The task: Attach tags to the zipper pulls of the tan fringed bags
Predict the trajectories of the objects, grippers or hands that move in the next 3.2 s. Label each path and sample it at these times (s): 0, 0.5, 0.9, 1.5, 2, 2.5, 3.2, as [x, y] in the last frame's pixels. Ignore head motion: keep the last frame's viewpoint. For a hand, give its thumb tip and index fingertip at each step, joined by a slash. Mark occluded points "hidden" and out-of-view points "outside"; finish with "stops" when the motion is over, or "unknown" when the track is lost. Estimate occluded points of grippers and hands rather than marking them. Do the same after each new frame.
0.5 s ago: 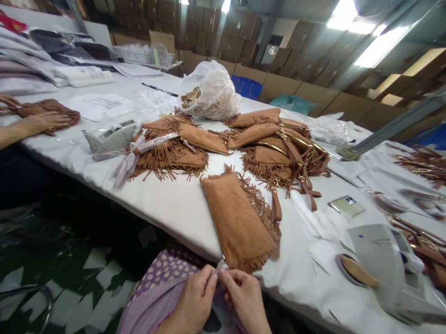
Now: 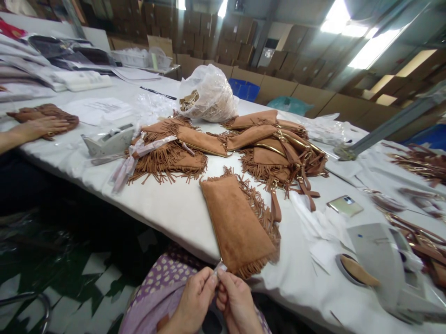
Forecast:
white paper tag strip: [220, 269] [222, 270] [224, 273] [222, 278] [225, 281] [227, 290] [227, 283]
left hand: [218, 273]/[216, 290] [215, 278]/[222, 266] [222, 269]/[214, 282] [218, 279]/[218, 289] [225, 276]/[223, 288] [224, 293]/[220, 288] [219, 235]/[218, 233]
right hand: [220, 268]/[222, 285] [220, 268]/[222, 287] [221, 274]/[221, 289] [231, 286]/[234, 274] [232, 274]/[234, 257] [238, 268]/[228, 252] [300, 247]/[294, 243]

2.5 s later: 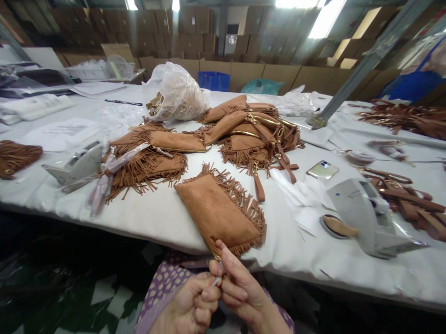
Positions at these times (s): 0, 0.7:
left hand: [216, 282]/[212, 278] [203, 229]/[205, 227]
right hand: [222, 254]/[214, 242] [283, 219]/[279, 217]

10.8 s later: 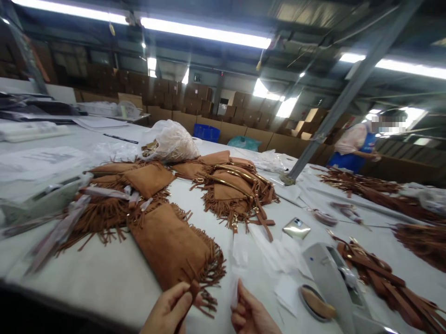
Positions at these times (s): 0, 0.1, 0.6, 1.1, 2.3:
white paper tag strip: [238, 274] [215, 287] [217, 295] [212, 301] [203, 304]
left hand: [195, 290]/[196, 305] [195, 287]/[198, 303] [196, 300]/[193, 318] [192, 308]/[196, 320] [187, 320]/outside
right hand: [237, 279]/[237, 290] [215, 292]/[209, 304] [196, 321]/outside [221, 290]/[220, 297] [201, 306]/[199, 304]

